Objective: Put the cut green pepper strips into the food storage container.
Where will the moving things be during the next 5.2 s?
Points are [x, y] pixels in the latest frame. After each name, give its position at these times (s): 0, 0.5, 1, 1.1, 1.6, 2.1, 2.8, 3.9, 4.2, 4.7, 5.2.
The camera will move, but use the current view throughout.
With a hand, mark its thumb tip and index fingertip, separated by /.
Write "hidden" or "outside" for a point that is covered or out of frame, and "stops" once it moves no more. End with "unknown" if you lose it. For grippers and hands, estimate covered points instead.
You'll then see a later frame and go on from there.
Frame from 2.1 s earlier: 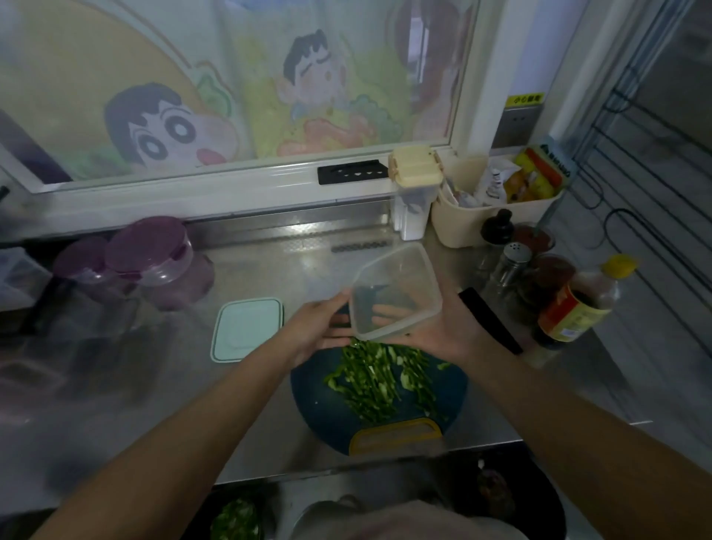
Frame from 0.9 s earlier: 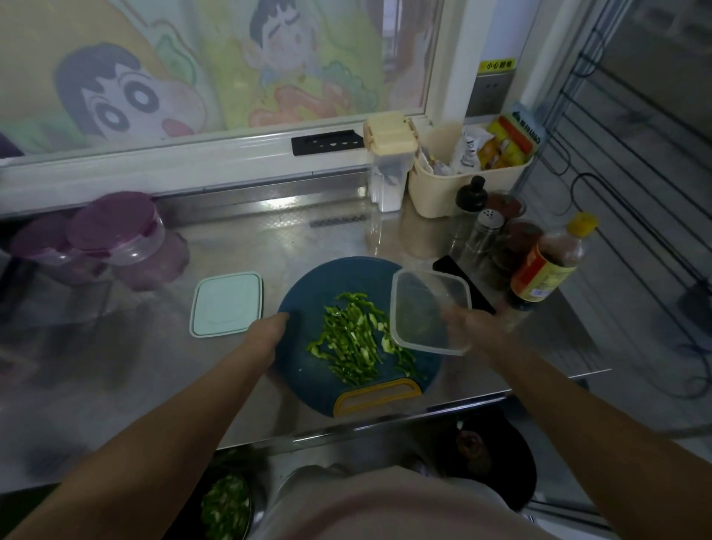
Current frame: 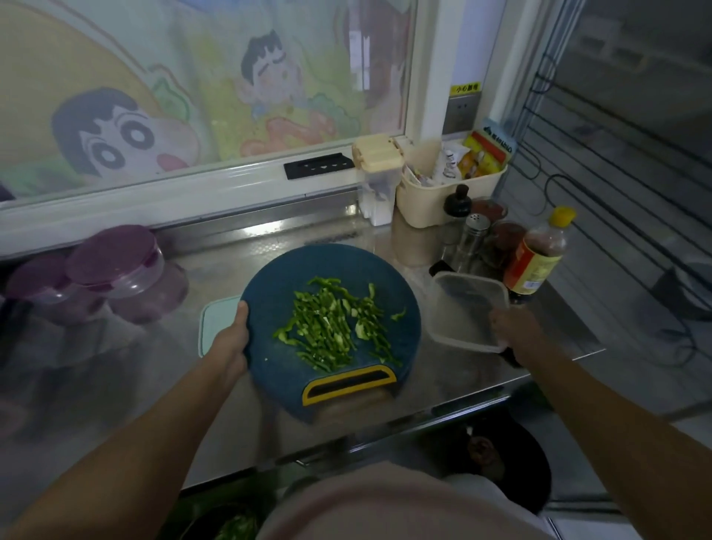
clear plastic food container: [467, 312] [472, 351] [466, 365] stops
round blue cutting board with yellow handle: [330, 325] [325, 326] [338, 329] [344, 321] [376, 280] [376, 282] [364, 294] [337, 294] [373, 293] [384, 304] [373, 301]
cut green pepper strips: [334, 325] [341, 332] [358, 334] [365, 326] [389, 281] [387, 280] [373, 294] [342, 295] [371, 289] [383, 304] [394, 305]
left hand: [251, 300]/[267, 314] [234, 314]/[257, 328] [247, 320]/[273, 336] [251, 310]/[278, 332] [301, 279]/[331, 293] [306, 278]/[330, 291] [294, 291]/[320, 303] [271, 288]/[290, 299] [300, 276]/[321, 291] [311, 281]/[331, 297] [305, 285]/[327, 300]
right hand: [493, 315]/[494, 320] [496, 335]/[500, 324] [463, 319]/[470, 337] [460, 285]/[460, 308] [450, 271]/[436, 266] [406, 274]/[408, 246] [398, 318]/[400, 312] [428, 303]/[417, 289] [374, 256]/[382, 221] [356, 314]/[349, 287] [380, 312]/[385, 298]

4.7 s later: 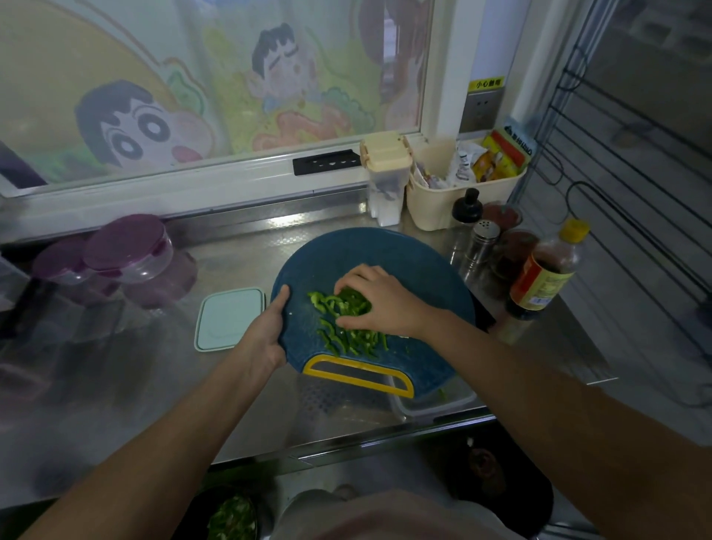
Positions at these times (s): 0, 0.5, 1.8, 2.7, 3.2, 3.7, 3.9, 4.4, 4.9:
round blue cutting board with yellow handle: [373, 311] [362, 307] [340, 299] [337, 295] [352, 285] [352, 271] [376, 279] [395, 291] [390, 288]
cut green pepper strips: [350, 318] [364, 319] [423, 353] [426, 381] stops
left hand: [296, 284]/[319, 300] [292, 286]/[313, 303] [272, 287]/[295, 300] [270, 283]/[292, 295] [283, 278]/[301, 290] [275, 265]/[300, 277] [284, 265]/[316, 275] [295, 268]/[335, 279] [294, 269]/[336, 278]
right hand: [336, 321]/[334, 292] [363, 320]/[372, 305] [417, 342]/[419, 336] [451, 305]/[449, 299] [411, 328]/[416, 327] [407, 287]/[414, 287] [343, 286]/[347, 235] [329, 303]/[331, 303] [352, 322]/[358, 320]

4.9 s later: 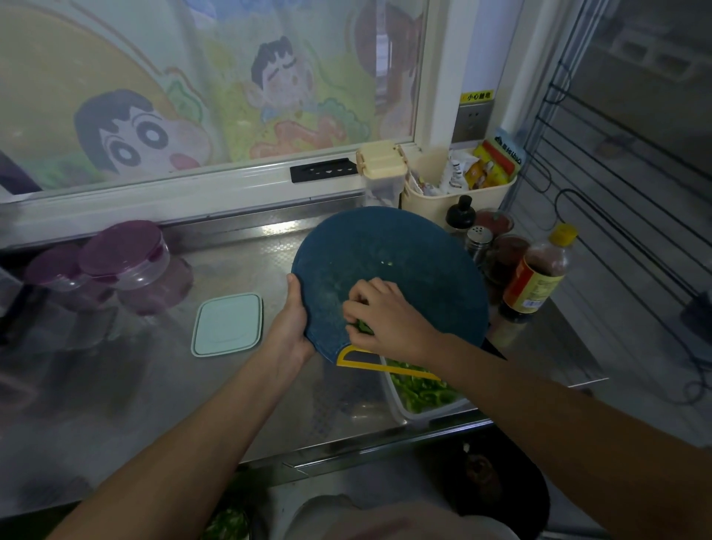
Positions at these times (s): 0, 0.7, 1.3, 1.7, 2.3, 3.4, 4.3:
clear plastic food container: [424, 393] [424, 393] [424, 393] [424, 393] [424, 393] [424, 393] [456, 340]
round blue cutting board with yellow handle: [388, 291] [376, 292] [342, 279] [354, 254] [393, 281] [353, 263] [339, 347]
cut green pepper strips: [423, 391] [423, 391] [412, 381] [433, 373] [433, 373] [433, 373] [454, 340]
left hand: [295, 272]/[335, 281] [286, 279]/[322, 286] [256, 254]/[289, 264] [257, 216]/[291, 230] [318, 213]/[342, 236] [262, 223]/[297, 236] [276, 348]/[288, 355]
right hand: [352, 324]/[358, 322] [379, 322]/[382, 323] [422, 365]/[422, 366] [398, 258]/[377, 223] [420, 304]/[406, 261] [445, 347]/[444, 350] [481, 341]/[472, 335]

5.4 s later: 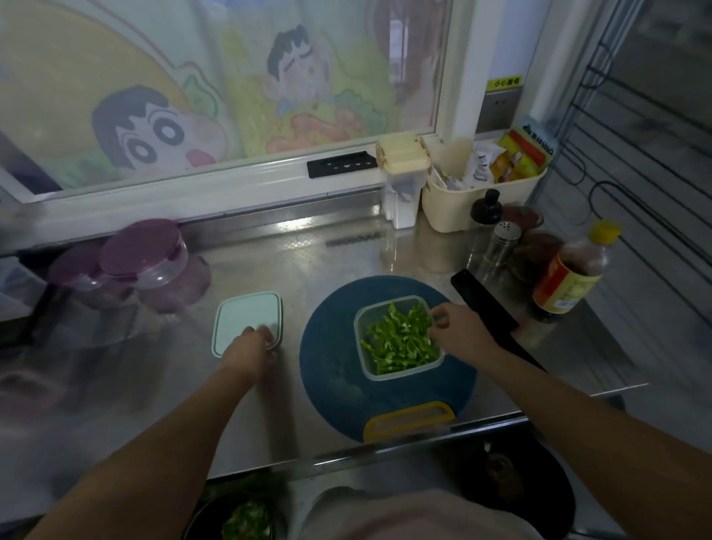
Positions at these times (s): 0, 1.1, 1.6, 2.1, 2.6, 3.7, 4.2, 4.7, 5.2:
clear plastic food container: [398, 338] [391, 350] [391, 350] [397, 337] [414, 270] [433, 230] [435, 259] [432, 265] [414, 256]
mint green square lid: [248, 323] [375, 307] [393, 333] [399, 328] [417, 260] [439, 218] [440, 248] [437, 253] [417, 244]
cut green pepper strips: [398, 338] [391, 357] hidden hidden hidden hidden hidden hidden hidden
left hand: [271, 358]/[270, 340] [331, 277]/[335, 286] [357, 311]/[347, 303] [365, 301]/[371, 305] [375, 232]/[382, 233] [393, 195]/[421, 205] [405, 199]/[406, 210] [408, 192]/[408, 231] [381, 187]/[381, 223]
right hand: [428, 328]/[431, 320] [409, 295]/[406, 301] [427, 320]/[427, 306] [433, 312]/[423, 339] [461, 236]/[443, 250] [481, 176]/[475, 149] [482, 197]/[467, 216] [463, 195]/[453, 222] [454, 217]/[434, 239]

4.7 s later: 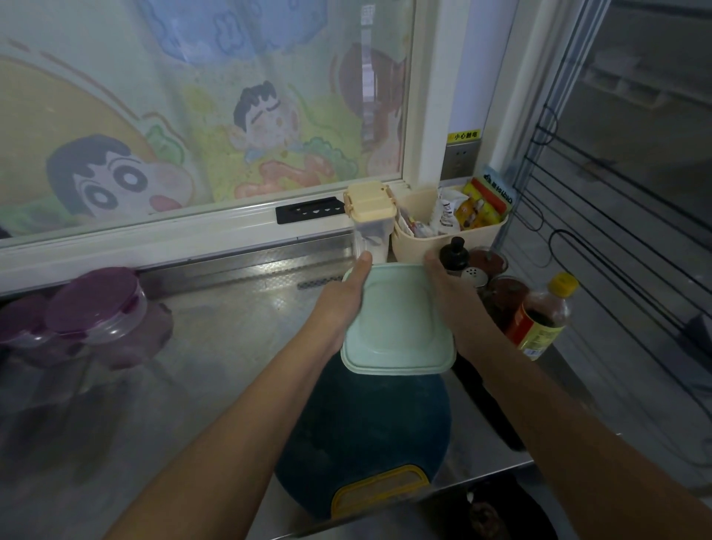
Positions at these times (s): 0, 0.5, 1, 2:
clear plastic food container: [397, 323] [378, 313] [366, 306] [319, 310]
mint green square lid: [397, 318] [378, 308] [365, 300] [317, 301]
left hand: [369, 251]/[372, 286] [342, 245]/[345, 278] [324, 302]/[357, 319] [310, 314]/[311, 321]
right hand: [424, 253]/[416, 279] [416, 275]/[397, 296] [413, 267]/[395, 290] [386, 379]/[390, 337]

